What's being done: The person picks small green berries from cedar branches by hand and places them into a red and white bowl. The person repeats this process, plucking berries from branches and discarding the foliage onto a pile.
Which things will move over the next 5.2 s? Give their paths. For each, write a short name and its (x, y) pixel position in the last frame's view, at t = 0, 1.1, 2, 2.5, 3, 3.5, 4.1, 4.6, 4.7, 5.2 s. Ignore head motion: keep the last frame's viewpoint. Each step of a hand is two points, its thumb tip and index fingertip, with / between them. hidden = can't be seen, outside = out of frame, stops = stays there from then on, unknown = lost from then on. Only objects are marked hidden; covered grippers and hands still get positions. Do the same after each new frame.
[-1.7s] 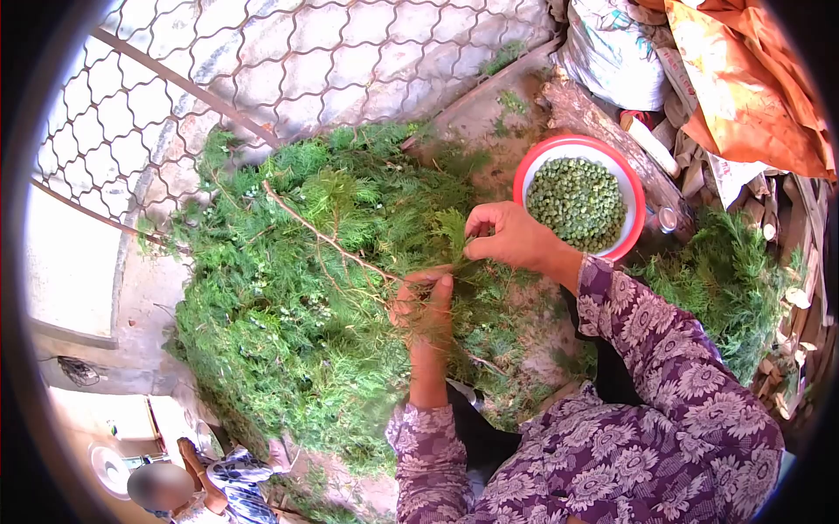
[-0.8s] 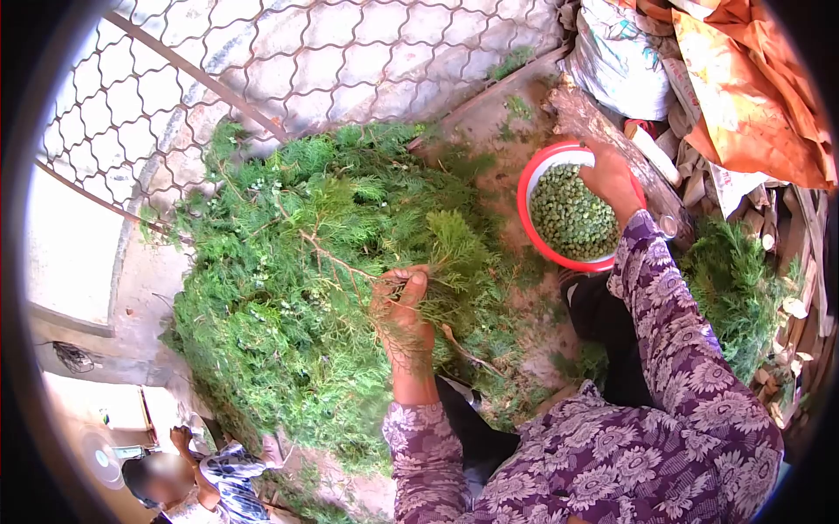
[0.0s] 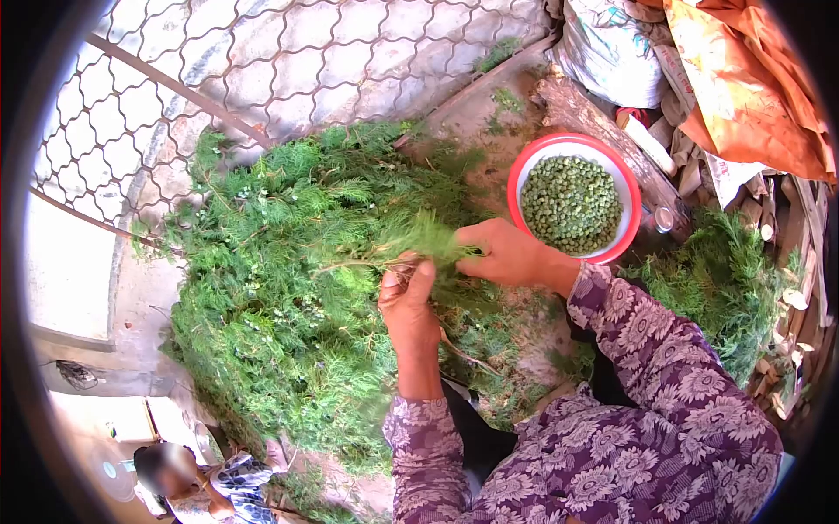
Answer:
long cedar branch with bare stem: (406, 249) (394, 264) (400, 277) (408, 273) (412, 279) (423, 269) (430, 257) (424, 253) (434, 261) (467, 224)
left hand: (425, 267)/(414, 254) (416, 282)/(402, 272) (423, 291)/(414, 285) (424, 286)/(417, 278) (452, 279)/(444, 276) (427, 271)/(424, 266) (449, 265)/(442, 254) (476, 295)/(471, 285) (486, 310)/(482, 294) (494, 330)/(488, 308)
right hand: (462, 272)/(450, 252) (469, 252)/(463, 250) (480, 241)/(474, 235) (462, 270)/(448, 268) (477, 260)/(480, 244) (566, 168)/(565, 154) (473, 274)/(467, 260) (480, 232)/(476, 215) (473, 251)/(466, 227) (488, 267)/(490, 264)

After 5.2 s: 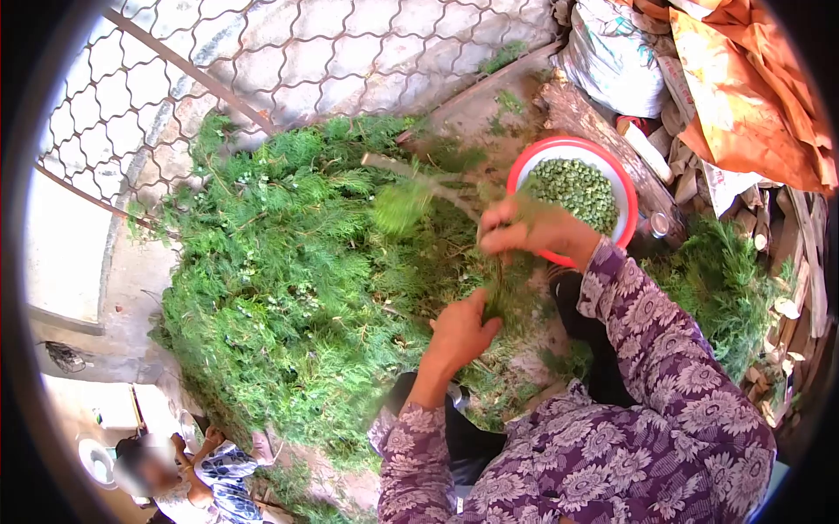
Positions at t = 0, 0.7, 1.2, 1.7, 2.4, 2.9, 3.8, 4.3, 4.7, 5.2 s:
long cedar branch with bare stem: (469, 216) (768, 236) (750, 268) stops
small cedar sprig with berries: hidden hidden hidden hidden (413, 257) (430, 259) (400, 236) (410, 243) (438, 228) (463, 254)
left hand: (493, 320)/(487, 299) (445, 319)/(431, 307) (418, 306)/(404, 294) (413, 321)/(398, 308) (396, 297)/(376, 282) (443, 289)/(432, 257) (385, 241)/(392, 234) (395, 247)/(407, 237) (408, 249)/(413, 245) (456, 257)/(449, 235)
right hand: (492, 255)/(493, 253) (742, 239)/(734, 242) (460, 185)/(462, 190) (443, 243)/(452, 250) (426, 232)/(422, 234) (422, 303)/(403, 281) (473, 254)/(467, 251) (461, 241)/(448, 238) (469, 223)/(464, 227) (465, 249)/(465, 259)

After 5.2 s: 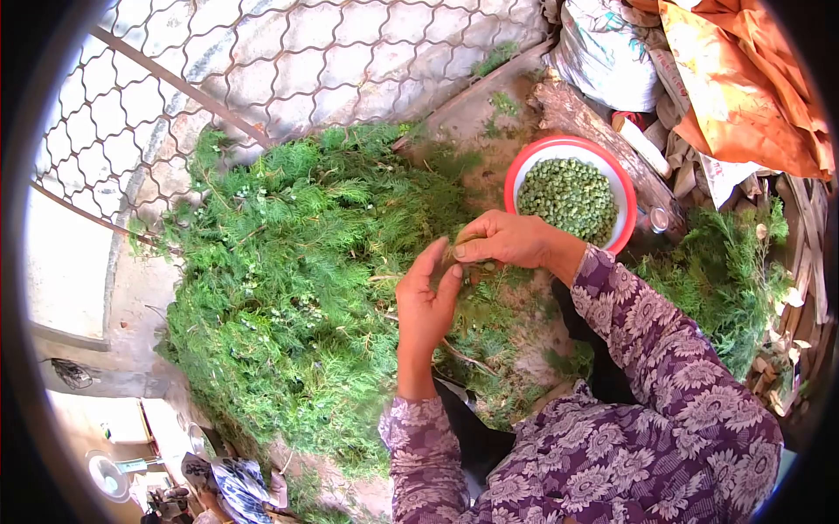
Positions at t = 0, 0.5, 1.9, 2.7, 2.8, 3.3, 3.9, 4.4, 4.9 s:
small cedar sprig with berries: (459, 262) (452, 272) (435, 282) (436, 281) (434, 279) (437, 268) (434, 265) (442, 262) (442, 269)
left hand: (453, 265)/(444, 244) (452, 275)/(455, 273) (427, 292)/(427, 286) (435, 295)/(435, 290) (426, 291)/(428, 286) (436, 282)/(438, 277) (432, 270)/(429, 265) (448, 271)/(446, 270) (448, 275)/(446, 279)
right hand: (460, 256)/(461, 267) (474, 225)/(468, 219) (460, 262)/(452, 265) (463, 250)/(456, 246) (465, 238)/(458, 237) (450, 262)/(458, 267) (452, 274)/(453, 275) (464, 277)/(471, 261) (471, 253)/(477, 241)

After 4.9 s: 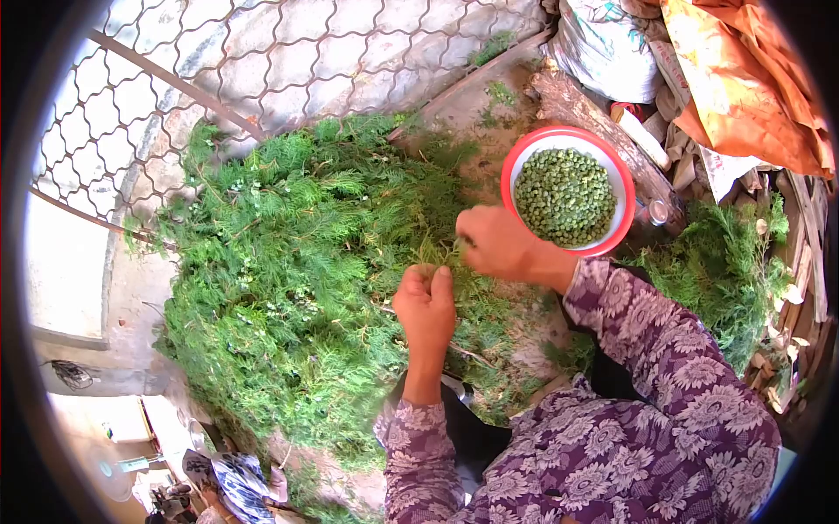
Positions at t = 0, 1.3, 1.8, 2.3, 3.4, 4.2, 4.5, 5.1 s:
small cedar sprig with berries: (435, 262) (470, 266) (519, 299) (452, 296) (379, 273) (424, 253) (421, 255) (415, 265)
left hand: (442, 268)/(439, 273) (405, 338)/(471, 342) (519, 338)/(519, 330) (494, 320)/(481, 302) (393, 273)/(379, 271) (435, 265)/(433, 259) (422, 264)/(421, 267) (416, 275)/(413, 276)
right hand: (466, 245)/(471, 234) (489, 306)/(488, 315) (540, 332)/(531, 332) (504, 339)/(488, 335) (437, 295)/(435, 288) (446, 241)/(437, 220) (450, 241)/(436, 217) (472, 176)/(460, 182)

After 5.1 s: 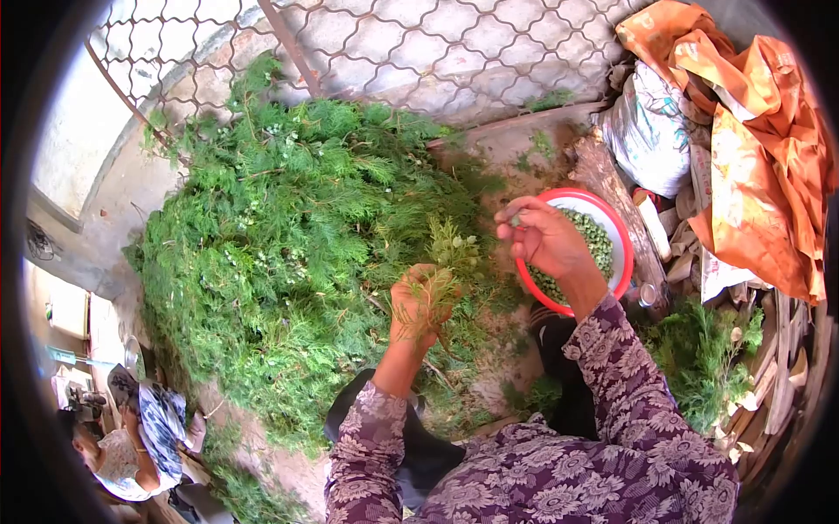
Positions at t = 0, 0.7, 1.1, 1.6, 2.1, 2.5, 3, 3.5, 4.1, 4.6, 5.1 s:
small cedar sprig with berries: (446, 262) (453, 271) (440, 265) (447, 267) (432, 256) (437, 258) (433, 256) (447, 262) (442, 257) (445, 255) (428, 255)
left hand: (444, 271)/(439, 271) (455, 275)/(448, 275) (430, 268)/(437, 271) (447, 275)/(436, 273) (424, 264)/(424, 268) (434, 265)/(432, 270) (423, 265)/(421, 271) (447, 270)/(443, 270) (434, 268)/(433, 269) (446, 270)/(440, 268) (420, 265)/(420, 269)
right hand: (526, 203)/(513, 205) (522, 201)/(520, 205) (479, 263)/(480, 254) (503, 243)/(508, 237) (486, 252)/(483, 254) (471, 264)/(468, 264) (492, 244)/(489, 244) (492, 237)/(495, 244) (499, 240)/(489, 237) (491, 257)/(486, 249) (591, 214)/(597, 197)

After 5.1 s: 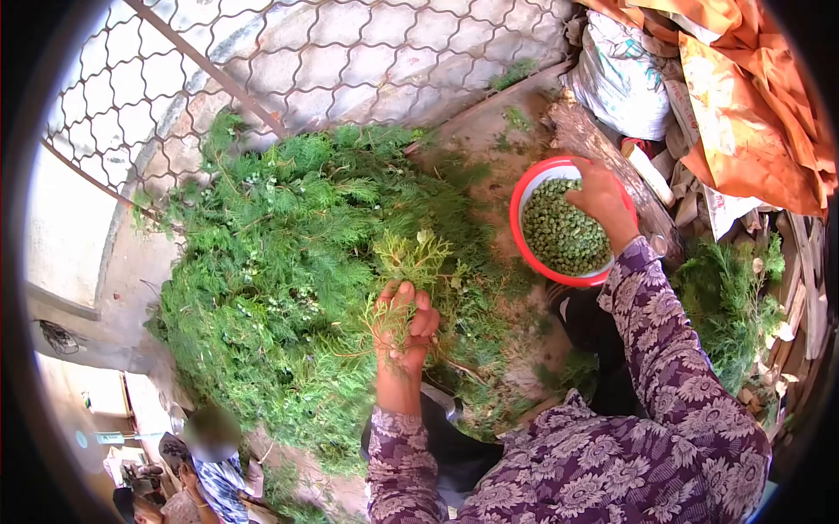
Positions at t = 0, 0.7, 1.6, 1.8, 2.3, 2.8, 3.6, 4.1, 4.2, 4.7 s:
small cedar sprig with berries: (409, 272) (420, 270) (443, 276) (445, 278) (445, 276) (451, 276) (455, 274) (455, 271) (445, 270) (446, 274)
left hand: (404, 284)/(405, 288) (418, 277)/(416, 280) (452, 289)/(444, 285) (449, 293)/(442, 288) (456, 292)/(451, 285) (462, 294)/(459, 287) (457, 300)/(456, 292) (455, 294)/(453, 288) (448, 294)/(445, 288) (450, 286)/(449, 281)
right hand: (574, 184)/(575, 165) (468, 257)/(471, 264) (472, 252)/(474, 252) (482, 222)/(482, 222) (469, 267)/(465, 267) (466, 292)/(468, 275) (466, 288)/(468, 291) (464, 281)/(460, 284) (472, 271)/(467, 270) (482, 237)/(477, 240)

